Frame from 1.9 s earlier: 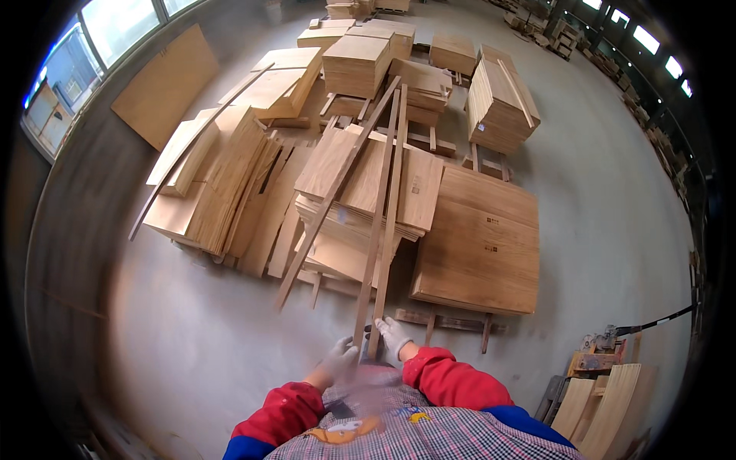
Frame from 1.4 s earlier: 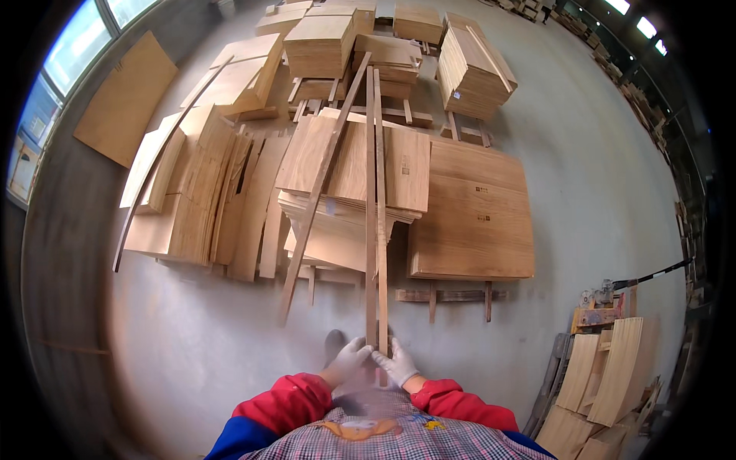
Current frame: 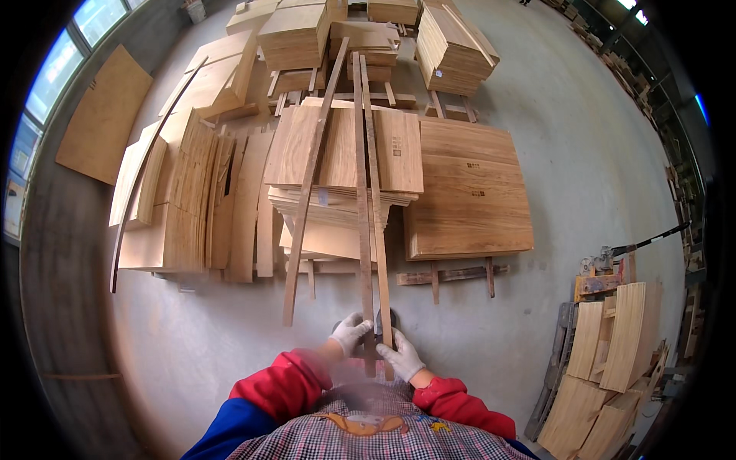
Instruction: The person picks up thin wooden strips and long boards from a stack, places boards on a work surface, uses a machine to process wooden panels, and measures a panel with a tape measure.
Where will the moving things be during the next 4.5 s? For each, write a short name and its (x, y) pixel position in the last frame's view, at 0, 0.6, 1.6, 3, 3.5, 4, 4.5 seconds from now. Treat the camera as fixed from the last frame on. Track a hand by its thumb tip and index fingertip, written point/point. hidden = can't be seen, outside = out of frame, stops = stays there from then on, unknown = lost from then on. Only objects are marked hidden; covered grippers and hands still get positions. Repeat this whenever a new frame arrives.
dark wooden strip: (362, 201) (364, 202) (364, 207) (362, 192) (370, 190) (396, 146) (428, 291)
light wooden strip: (376, 201) (375, 201) (375, 204) (387, 190) (394, 179) (427, 148) (444, 323)
left hand: (368, 321)/(370, 316) (378, 312)/(377, 306) (378, 306)/(378, 303) (391, 249)/(393, 251) (406, 204)/(411, 211) (426, 191)/(434, 203) (485, 267)/(483, 272)
right hand: (378, 346)/(382, 328) (370, 345)/(376, 334) (373, 353)/(371, 344) (413, 340)/(408, 336) (437, 346)/(432, 343) (440, 337)/(446, 325) (440, 361)/(465, 356)

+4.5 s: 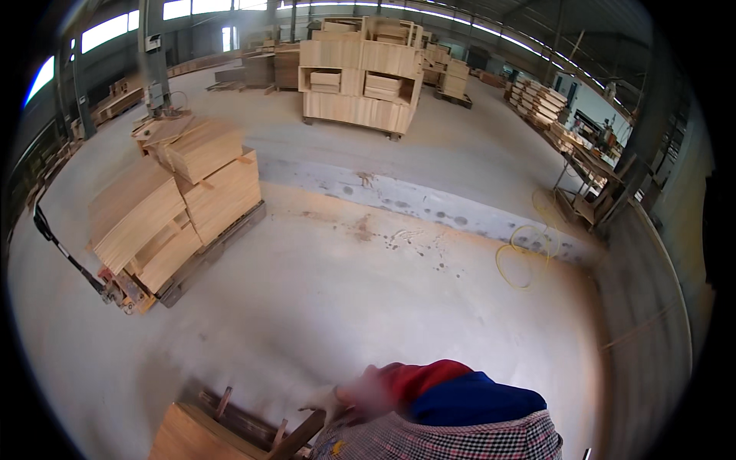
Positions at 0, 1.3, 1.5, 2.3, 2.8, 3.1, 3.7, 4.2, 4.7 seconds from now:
dark wooden strip: (293, 443) outside outside outside outside outside outside outside outside
light wooden strip: (299, 434) outside outside outside outside outside outside outside outside
left hand: (243, 459)/(244, 452) outside outside outside outside outside outside outside unknown
right hand: (322, 421)/(296, 408) (328, 421)/(320, 414) (323, 429)/(317, 422) (338, 432)/(328, 425) (350, 433)/(346, 425) (353, 421)/(347, 415) (369, 442)/(364, 440) (368, 457)/(366, 450) outside

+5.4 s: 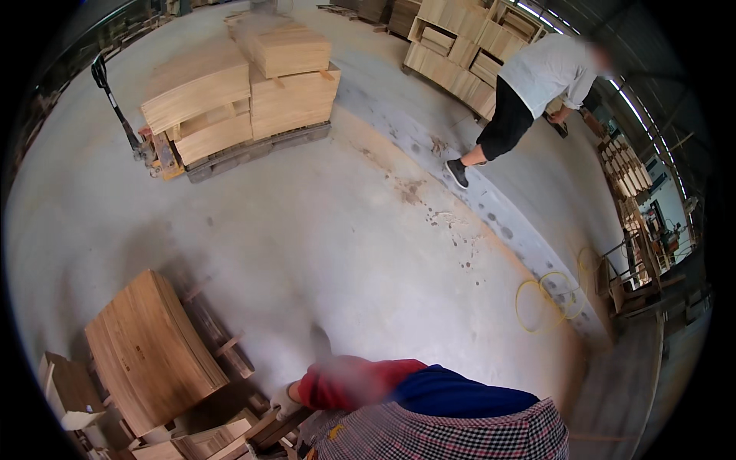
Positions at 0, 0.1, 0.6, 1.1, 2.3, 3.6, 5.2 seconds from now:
dark wooden strip: (265, 432) (264, 431) outside outside outside outside outside
light wooden strip: (260, 426) (259, 425) (205, 459) (205, 459) (207, 453) stops
brown wooden strip: (279, 430) (281, 429) outside outside outside outside outside
left hand: (236, 433)/(243, 421) (238, 433)/(245, 420) (251, 437)/(256, 422) (220, 459)/(220, 447) (217, 459)/(226, 455) outside/(216, 455) outside
right hand: (282, 420)/(278, 411) (284, 420)/(277, 409) (293, 420)/(265, 403) (312, 403)/(273, 391) (297, 394)/(285, 390) (297, 395)/(297, 392) (309, 392)/(308, 387)

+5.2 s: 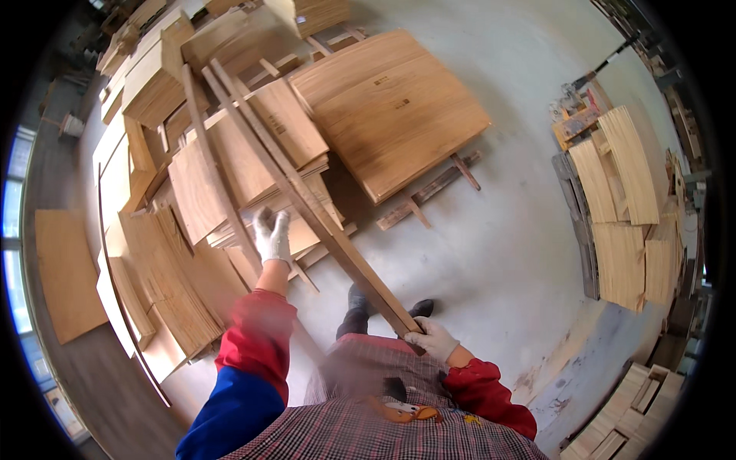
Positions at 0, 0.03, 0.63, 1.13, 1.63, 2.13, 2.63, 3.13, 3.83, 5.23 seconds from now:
dark wooden strip: (296, 201) (297, 202) (407, 203) (497, 112) (508, 47) (483, 18) outside outside (594, 47) (590, 97)
light wooden strip: (304, 193) (305, 196) (404, 198) (498, 111) (513, 42) (483, 15) outside outside (594, 50) (585, 101)
left hand: (277, 210)/(267, 209) (287, 209)/(284, 210) (406, 211)/(412, 212) (492, 126)/(493, 127) (535, 61)/(535, 63) (492, 33)/(493, 34) (503, 5)/(503, 6) (524, 5)/(524, 6) (589, 54)/(589, 56) (591, 65)/(590, 65)
right hand: (406, 336)/(405, 328) (408, 337)/(407, 329) (502, 327)/(506, 309) (567, 218)/(570, 199) (585, 135)/(585, 123) (564, 66)/(559, 56) (556, 40)/(556, 37) (570, 36)/(571, 35) (591, 53)/(593, 60) (580, 109)/(584, 116)

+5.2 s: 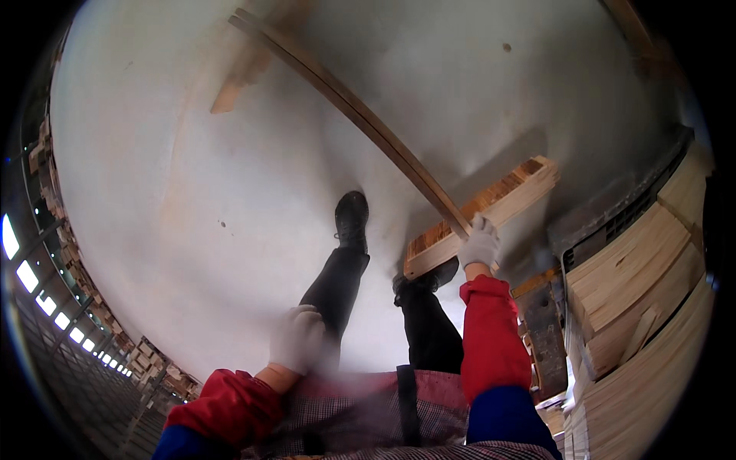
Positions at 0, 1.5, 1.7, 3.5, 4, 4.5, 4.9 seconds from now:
light wooden strip: (363, 112) (388, 64) (392, 63) hidden hidden hidden hidden
right hand: (464, 233)/(478, 213) (468, 168)/(476, 155) (474, 163)/(478, 153) unknown

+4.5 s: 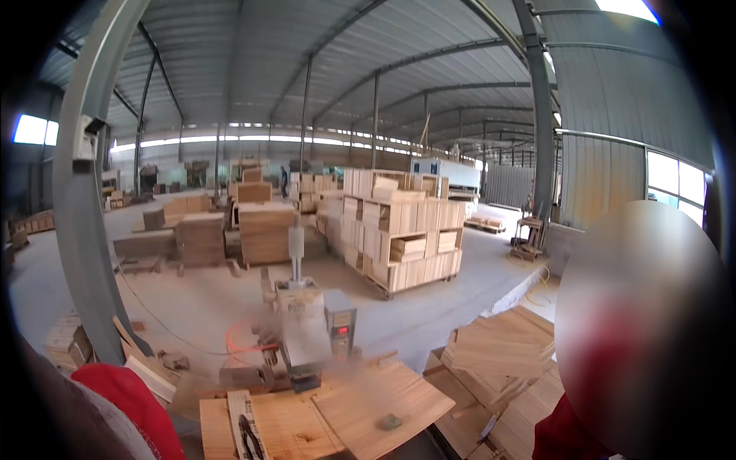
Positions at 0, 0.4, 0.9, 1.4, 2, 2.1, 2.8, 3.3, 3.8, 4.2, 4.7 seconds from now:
green tape measure: (390, 422) (390, 422) (390, 422) (397, 432) (215, 452) (214, 451) hidden hidden hidden hidden hidden
wooden panel with stamped logo: (383, 408) (383, 408) (383, 408) (383, 408) (392, 412) (395, 411) (457, 439) (474, 424) (544, 457) (584, 457) (586, 429)
left hand: (201, 349)/(161, 309) (225, 351)/(199, 329) (335, 416)/(318, 398) (405, 442)/(406, 433) (221, 456)/(215, 445) (220, 455)/(215, 443) (333, 441)/(329, 428) (401, 419)/(404, 412) (497, 405)/(496, 401) (465, 433)/(464, 431) (443, 381)/(440, 382)
right hand: (623, 330)/(676, 266) (468, 333)/(485, 290) (450, 402)/(461, 379) (442, 438)/(448, 432) (432, 433)/(426, 437) (434, 436)/(428, 439) outside outside outside outside (544, 416)/(542, 416)

